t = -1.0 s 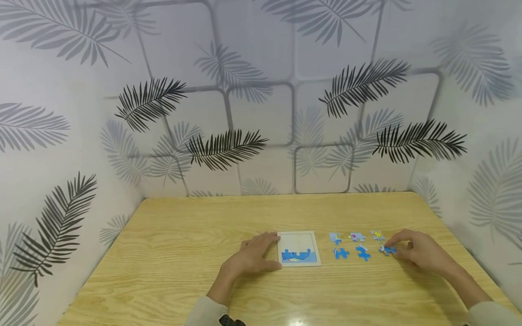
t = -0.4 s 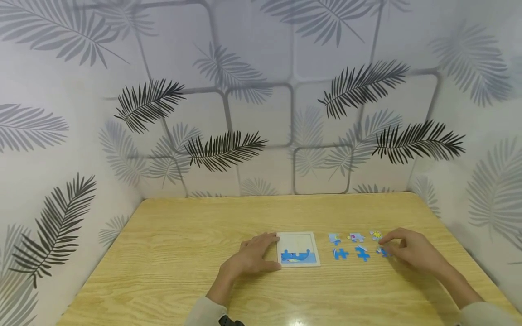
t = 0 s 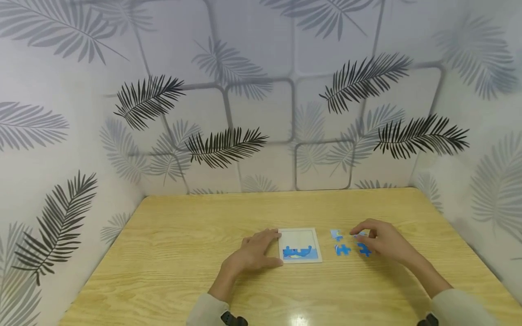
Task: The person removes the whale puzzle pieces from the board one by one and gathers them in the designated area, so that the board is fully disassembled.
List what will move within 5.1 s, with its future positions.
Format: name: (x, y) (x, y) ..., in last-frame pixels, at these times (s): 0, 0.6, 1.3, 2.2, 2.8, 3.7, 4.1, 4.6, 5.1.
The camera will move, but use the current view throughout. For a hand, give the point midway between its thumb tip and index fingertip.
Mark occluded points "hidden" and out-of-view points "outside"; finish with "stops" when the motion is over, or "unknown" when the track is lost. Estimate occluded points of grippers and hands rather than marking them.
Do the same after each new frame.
blue puzzle corner piece: (289, 254) (289, 254) (288, 254) (296, 250) (341, 255) (346, 267) stops
right hand: (347, 230) (300, 240) (286, 247) (295, 242) (338, 250) (338, 254) (317, 245) (297, 245) (297, 247)

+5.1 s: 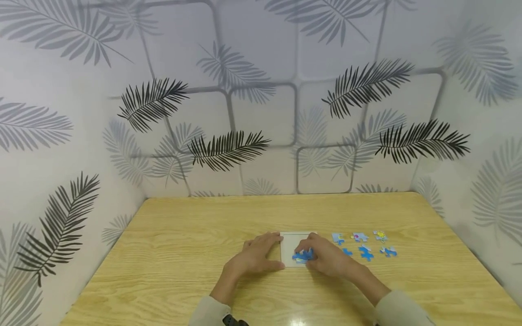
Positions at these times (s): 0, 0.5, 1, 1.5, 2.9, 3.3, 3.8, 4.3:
blue whale belly puzzle piece: (301, 257) (302, 262) (307, 259) (360, 255) hidden hidden hidden (373, 271)
light blue puzzle corner piece: (311, 254) (311, 254) (311, 254) (311, 254) (311, 254) (313, 258) (314, 257) (347, 247)
right hand: (300, 251) (301, 251) (306, 251) (352, 248) (311, 247) (308, 252) (309, 249) (341, 241)

